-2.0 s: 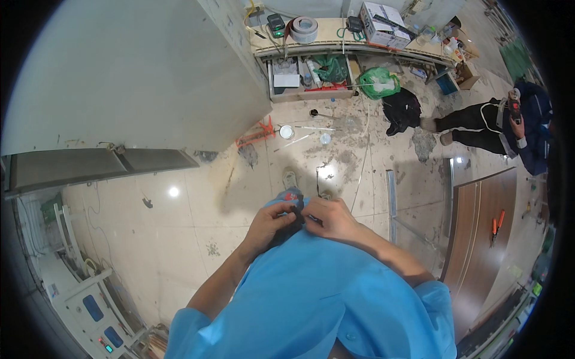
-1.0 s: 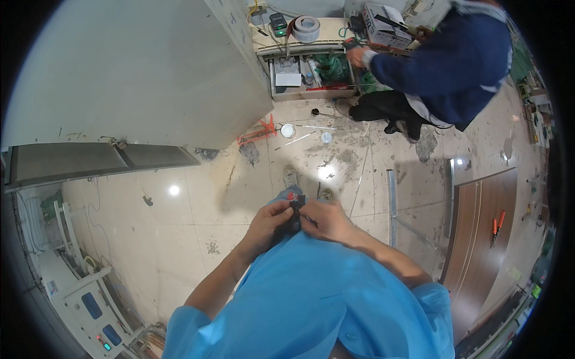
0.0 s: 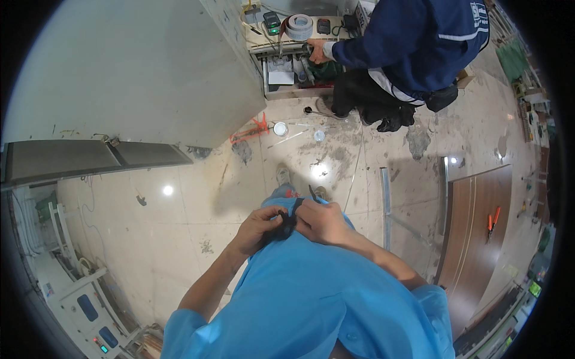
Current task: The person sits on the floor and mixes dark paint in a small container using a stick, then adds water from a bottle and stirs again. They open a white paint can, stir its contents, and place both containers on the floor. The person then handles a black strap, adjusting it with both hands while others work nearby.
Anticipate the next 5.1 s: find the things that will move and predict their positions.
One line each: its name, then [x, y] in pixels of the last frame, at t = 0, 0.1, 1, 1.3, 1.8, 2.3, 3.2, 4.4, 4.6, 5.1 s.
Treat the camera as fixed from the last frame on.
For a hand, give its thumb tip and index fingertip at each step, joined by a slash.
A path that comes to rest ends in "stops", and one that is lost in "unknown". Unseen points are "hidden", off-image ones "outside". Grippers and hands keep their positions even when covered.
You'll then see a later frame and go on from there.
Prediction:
black strap with buckle: [288, 223] [287, 226] [296, 230] [296, 232] [275, 230] [281, 233] [293, 239] [296, 243] [290, 240] [296, 241]
left hand: [282, 217]/[287, 213] [282, 218]/[288, 213] [290, 223]/[296, 222] [293, 229]/[296, 220] [265, 221]/[272, 211] [268, 228]/[265, 215] [277, 232]/[288, 223] [283, 248]/[287, 242] [277, 235]/[283, 229] [290, 222]/[293, 216]
right hand: [299, 220]/[303, 218] [298, 222]/[302, 217] [306, 228]/[311, 225] [304, 226]/[308, 223] [299, 239]/[297, 232] [328, 244]/[327, 237] [336, 216]/[338, 212] [338, 220]/[338, 218] [338, 227]/[340, 223] [339, 237]/[342, 233]

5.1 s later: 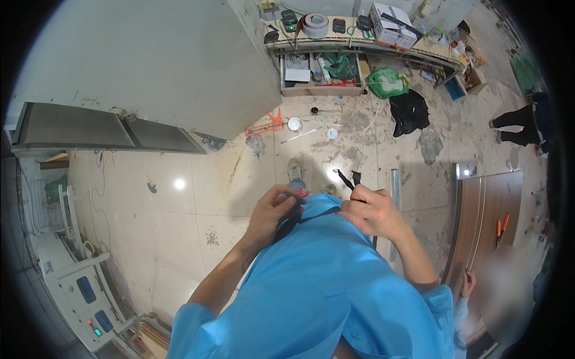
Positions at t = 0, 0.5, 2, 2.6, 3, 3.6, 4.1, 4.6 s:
black strap with buckle: [298, 217] [324, 210] [300, 194] [305, 195] [308, 184] [321, 187] [325, 189] [323, 181]
left hand: [293, 198]/[298, 193] [322, 192]/[323, 185] [302, 175]/[304, 190] [318, 177]/[316, 189] [323, 157]/[324, 168] [325, 166]/[326, 179] [323, 173]/[325, 187] [331, 162]/[327, 171]
right hand: [342, 215]/[345, 210] [358, 174]/[354, 178] [334, 159]/[331, 164] [350, 166]/[347, 167] [314, 206]/[314, 191] [338, 188]/[340, 192] [375, 159]/[360, 163] [345, 174]/[345, 166]

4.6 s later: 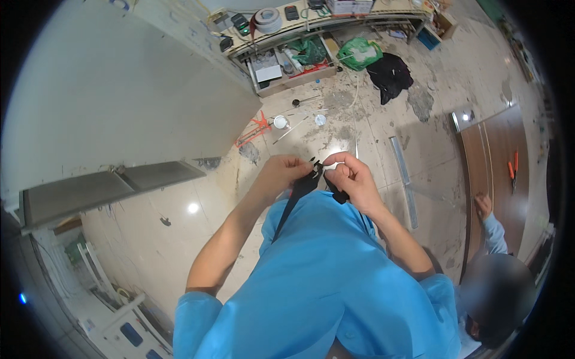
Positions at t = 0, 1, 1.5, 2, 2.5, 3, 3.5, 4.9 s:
black strap with buckle: [308, 183] [305, 177] [290, 179] [290, 186] [290, 196] [284, 198] [292, 194] [296, 186]
left hand: [312, 162]/[312, 171] [293, 158]/[307, 167] [281, 155]/[296, 161] [280, 166]/[296, 165] [281, 192]/[296, 181] [287, 207]/[294, 191] [296, 206]/[300, 189] [298, 192]/[304, 188]
right hand: [328, 171]/[326, 162] [316, 185]/[318, 176] [300, 203]/[302, 192] [298, 190]/[301, 186] [298, 199]/[298, 197] [296, 201]/[297, 200] [303, 200]/[301, 197] [310, 192]/[309, 183]

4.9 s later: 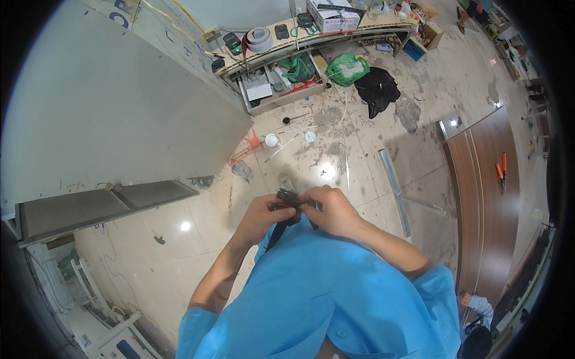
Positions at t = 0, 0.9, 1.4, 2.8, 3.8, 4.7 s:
black strap with buckle: [291, 205] [294, 207] [295, 205] [292, 199] [250, 199] [290, 276]
left hand: [293, 210]/[299, 206] [290, 210]/[299, 201] [293, 213]/[299, 204] [290, 206]/[290, 201] [239, 204]/[244, 205] [282, 274]/[282, 272]
right hand: [305, 210]/[303, 201] [307, 210]/[310, 195] [306, 201]/[303, 198] [298, 202]/[300, 197] [259, 194]/[256, 190] [290, 281]/[286, 269]

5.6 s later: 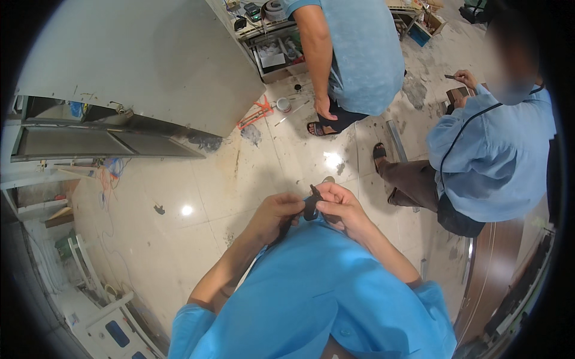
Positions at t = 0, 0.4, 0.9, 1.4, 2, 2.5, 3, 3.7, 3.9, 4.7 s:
black strap with buckle: [310, 206] [290, 214] [273, 221] [273, 217] [281, 213] [299, 204] [296, 203] [285, 194] [276, 194] [288, 191]
left hand: [303, 205]/[302, 204] [285, 213]/[286, 208] [266, 221]/[272, 214] [263, 217]/[268, 214] [272, 214]/[279, 212] [294, 199]/[297, 200] [287, 203]/[290, 202] [271, 187]/[284, 193] [264, 188]/[278, 196] [276, 194]/[277, 191]
right hand: [319, 204]/[315, 195] [289, 197]/[294, 204] [275, 207]/[277, 212] [283, 201]/[285, 206] [289, 200]/[290, 208] [304, 197]/[304, 196] [296, 197]/[298, 196] [289, 185]/[290, 187] [281, 184]/[282, 183] [292, 183]/[291, 184]

